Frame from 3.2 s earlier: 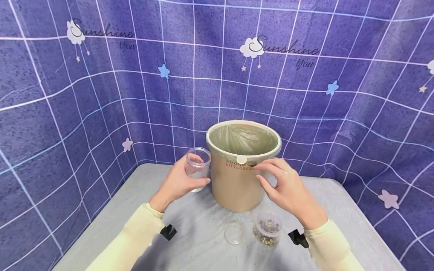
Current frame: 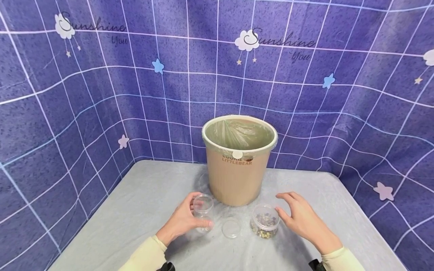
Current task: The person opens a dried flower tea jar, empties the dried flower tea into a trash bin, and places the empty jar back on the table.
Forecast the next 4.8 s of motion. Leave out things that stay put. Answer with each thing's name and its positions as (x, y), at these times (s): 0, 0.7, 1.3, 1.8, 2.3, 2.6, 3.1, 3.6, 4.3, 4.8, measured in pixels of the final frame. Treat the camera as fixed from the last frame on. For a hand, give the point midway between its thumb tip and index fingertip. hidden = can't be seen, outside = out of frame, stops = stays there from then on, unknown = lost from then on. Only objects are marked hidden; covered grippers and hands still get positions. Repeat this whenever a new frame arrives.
left hand: (203, 208) (216, 199) (251, 220) (255, 219) (255, 219) (255, 219) (257, 222) stops
right hand: (272, 202) (276, 204) (279, 208) stops

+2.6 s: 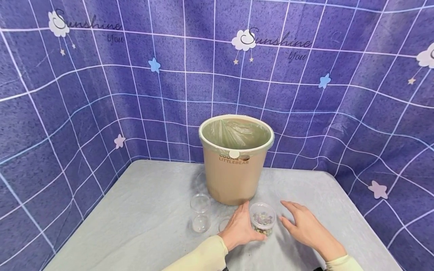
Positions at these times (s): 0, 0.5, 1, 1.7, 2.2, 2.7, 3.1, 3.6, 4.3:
short clear jar of dried flower tea: (262, 223) (261, 223) (262, 222) (262, 222) (260, 220) (255, 212) (251, 210) (244, 204) (238, 202)
wide clear plastic screw lid: (262, 215) (262, 215) (264, 216) (263, 215) (261, 214) (259, 207) (257, 204) (254, 201) (248, 199)
left hand: (252, 218) (254, 221) (256, 222) (255, 222) (253, 224) (251, 215) (247, 212) (241, 205) (236, 201)

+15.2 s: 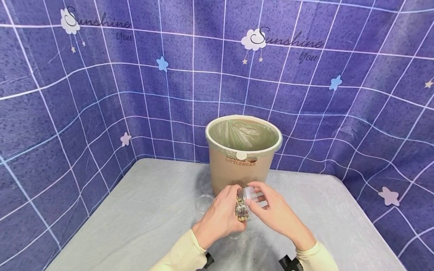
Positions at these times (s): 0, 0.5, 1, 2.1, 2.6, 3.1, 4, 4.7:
right hand: (243, 194) (243, 194) (242, 196) (243, 199) (242, 201) (243, 203) (243, 199) (245, 191)

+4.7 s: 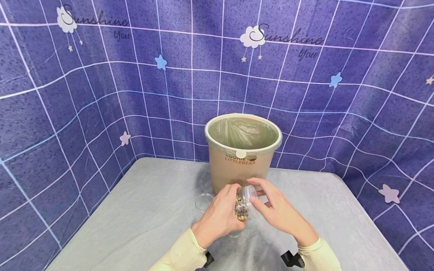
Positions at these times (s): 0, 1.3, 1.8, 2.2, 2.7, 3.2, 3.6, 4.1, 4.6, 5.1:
wide clear plastic screw lid: (251, 200) (251, 201) (252, 201) (252, 201) (252, 201) (252, 200) (253, 201) (255, 200) (258, 199) (263, 197)
right hand: (245, 189) (244, 191) (244, 192) (244, 192) (244, 194) (245, 195) (246, 196) (247, 196) (250, 193) (255, 191)

